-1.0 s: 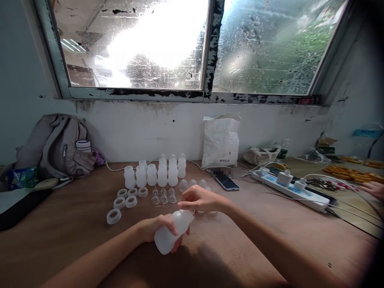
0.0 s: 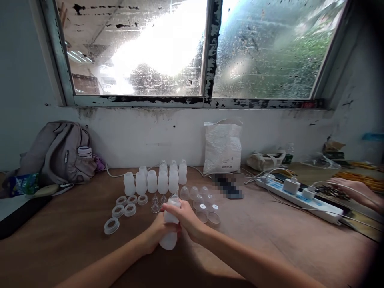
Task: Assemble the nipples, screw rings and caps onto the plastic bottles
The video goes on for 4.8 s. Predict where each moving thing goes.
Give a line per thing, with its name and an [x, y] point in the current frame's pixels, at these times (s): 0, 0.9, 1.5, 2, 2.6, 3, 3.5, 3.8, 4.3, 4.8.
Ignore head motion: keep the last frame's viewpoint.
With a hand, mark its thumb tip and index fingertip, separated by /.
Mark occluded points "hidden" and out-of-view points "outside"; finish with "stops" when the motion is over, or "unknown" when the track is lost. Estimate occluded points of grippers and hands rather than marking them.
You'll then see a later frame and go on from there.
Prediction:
frosted plastic bottle: [170, 230] [171, 255] [172, 205] [174, 202] [175, 218] stops
screw ring with clear nipple: [174, 203] [175, 211] [171, 182] [175, 182] [175, 202] stops
clear dome cap: [202, 216] [202, 216] [202, 216] [202, 216] [200, 217] [199, 210] [175, 192] [175, 197] stops
left hand: [178, 227]/[180, 222] [171, 257]/[182, 246] [179, 201]/[179, 199] [184, 201]/[180, 191] [184, 227]/[178, 211] [185, 230]/[179, 211] [184, 230]/[180, 208] [183, 231]/[180, 207] [182, 230]/[180, 207] [182, 231]/[180, 212]
right hand: [163, 205]/[165, 208] [165, 220]/[162, 219] [165, 184]/[163, 180] [168, 186]/[168, 179] [204, 221]/[203, 211] [202, 216]/[203, 205] [178, 198]/[177, 182] [177, 206]/[175, 190] [164, 187]/[167, 194] [172, 202]/[170, 200]

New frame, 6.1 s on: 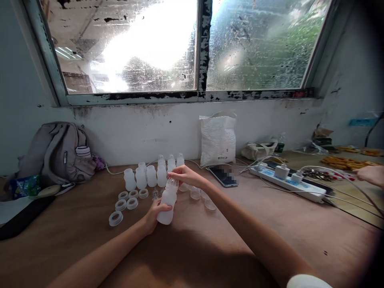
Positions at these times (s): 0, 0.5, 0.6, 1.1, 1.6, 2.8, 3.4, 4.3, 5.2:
frosted plastic bottle: [167, 209] [167, 210] [167, 208] [156, 201] [152, 204] [162, 196] [164, 195] [164, 208] [162, 211]
screw ring with clear nipple: [172, 188] [172, 189] [172, 188] [170, 188] [169, 195] [177, 191] [179, 190] [177, 205] hidden
clear dome cap: [173, 182] [174, 183] [174, 183] [175, 183] [172, 189] [182, 187] [184, 189] [182, 204] hidden
left hand: [171, 207]/[175, 203] [171, 206]/[175, 202] [171, 205]/[175, 202] [158, 196]/[158, 192] [153, 200]/[154, 197] [152, 185]/[160, 193] [157, 179]/[163, 189] [155, 192]/[162, 202] [152, 195]/[161, 205]
right hand: [168, 174]/[169, 180] [167, 175]/[171, 183] [167, 174]/[171, 183] [168, 170]/[172, 182] [164, 179]/[164, 188] [175, 169]/[174, 187] [175, 180]/[178, 187] [177, 191]/[177, 202] unknown

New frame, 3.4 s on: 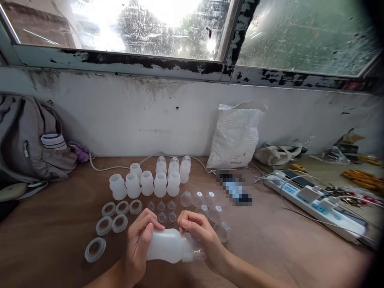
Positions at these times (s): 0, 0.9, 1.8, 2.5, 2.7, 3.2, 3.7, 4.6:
frosted plastic bottle: [163, 246] [161, 257] outside [147, 149] [145, 166] stops
screw ring with clear nipple: [188, 247] [182, 261] hidden [151, 135] [150, 140] [149, 152] [147, 161] [147, 161]
clear dome cap: [197, 248] [189, 262] hidden [152, 129] [151, 136] [149, 149] [147, 159] [147, 159]
white screw ring: [95, 250] [95, 250] [95, 250] [95, 250] [95, 250] [95, 250] [104, 249] [168, 236]
clear silicone nipple: [172, 217] [172, 217] [172, 217] [172, 217] [172, 217] [172, 217] [171, 218] [169, 231]
left hand: [153, 223]/[161, 236] [149, 234]/[158, 247] [143, 271]/[157, 282] [98, 179]/[103, 174] [101, 190]/[104, 187] [105, 211]/[104, 211] [101, 260]/[106, 239] [170, 250]/[173, 231]
right hand: [181, 222]/[185, 234] [182, 233]/[181, 248] unknown

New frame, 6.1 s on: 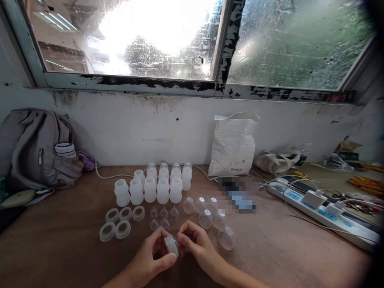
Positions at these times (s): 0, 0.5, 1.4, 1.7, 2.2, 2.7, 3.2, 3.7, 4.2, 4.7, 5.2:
white screw ring: [171, 246] [174, 249] [173, 257] [173, 258] [173, 251] [173, 257] [168, 257] [165, 254] [189, 229] [196, 236] [208, 216]
clear silicone nipple: [176, 243] [174, 247] [173, 254] [173, 256] [173, 253] [172, 256] [168, 254] [171, 249] [192, 222] [199, 228] [212, 210]
frosted plastic bottle: [139, 175] [139, 175] [139, 175] [139, 175] [139, 175] [139, 175] [139, 175] [139, 175] [139, 177] [138, 178] [173, 215]
left hand: [176, 255]/[174, 247] [174, 246]/[171, 243] [174, 246]/[171, 250] [173, 247]/[169, 252] [169, 255]/[171, 249] [173, 250]/[170, 253] [169, 255]/[167, 252] [173, 243]/[165, 242] [151, 181]/[148, 182] [145, 170]/[139, 173] [178, 199]/[174, 198]
right hand: [179, 233]/[182, 238] [174, 243]/[172, 245] [175, 249]/[177, 254] [176, 256]/[174, 254] [178, 259]/[174, 250] [177, 252]/[175, 253] [176, 272]/[172, 262] [175, 249]/[173, 240] [196, 220]/[195, 220] [201, 221]/[199, 223] [215, 204]/[210, 204]

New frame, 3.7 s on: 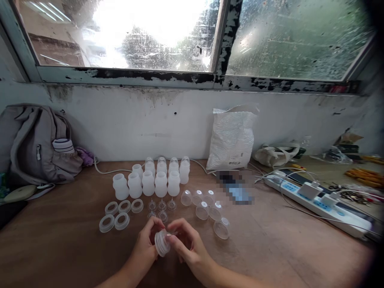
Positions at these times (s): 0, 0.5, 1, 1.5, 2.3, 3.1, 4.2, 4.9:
white screw ring: [161, 243] [182, 217] [187, 222] [199, 203] [189, 223] [185, 223] [169, 190] [186, 222]
clear silicone nipple: [168, 238] [188, 214] [193, 218] [206, 201] [190, 216] [187, 215] [170, 186] [188, 219]
frosted plastic bottle: [137, 170] [137, 172] [136, 174] [171, 211] [184, 241] [177, 256] [165, 216] [179, 234]
left hand: [170, 233]/[162, 232] [148, 175]/[145, 176] [142, 165]/[137, 167] [172, 191]/[169, 191] [199, 251]/[193, 226] [184, 263]/[189, 246] [180, 212]/[175, 205] [190, 252]/[192, 231]
right hand: [171, 239]/[169, 230] [191, 211]/[191, 211] [195, 212]/[193, 214] [209, 196]/[205, 195] [191, 217]/[188, 214] [197, 231]/[179, 213] [194, 210]/[184, 197] [186, 232]/[177, 215]

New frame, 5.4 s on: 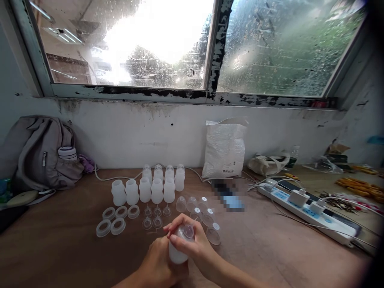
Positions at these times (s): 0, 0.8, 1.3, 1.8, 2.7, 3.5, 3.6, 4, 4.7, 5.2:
white screw ring: [185, 234] [183, 219] [164, 224] [156, 232] [180, 234] [190, 264] [190, 271] outside [200, 275] [175, 233]
clear silicone nipple: [188, 230] [187, 217] [167, 218] [159, 226] [187, 231] [198, 264] [198, 271] outside [208, 273] [174, 225]
frosted plastic bottle: [178, 251] [174, 227] [156, 243] [149, 245] [168, 244] [171, 268] [171, 275] outside [182, 284] [175, 256]
clear dome cap: [214, 234] [214, 234] [214, 234] [196, 234] [186, 232] [200, 261] [199, 267] [201, 287] [209, 266] [174, 223]
left hand: [182, 264]/[183, 255] [174, 235]/[171, 216] [169, 250]/[164, 233] [156, 253]/[154, 242] [168, 259]/[166, 237] [179, 287]/[178, 250] outside/[181, 255] outside/[185, 271] outside/[188, 261] [188, 283]/[177, 237]
right hand: [171, 237]/[171, 232] [173, 213]/[174, 207] [190, 234]/[186, 210] [202, 246]/[198, 229] [192, 243]/[187, 226] [193, 230]/[187, 248] [190, 236]/[183, 254] [188, 259]/[184, 267] [201, 235]/[189, 236] [200, 232]/[195, 224]

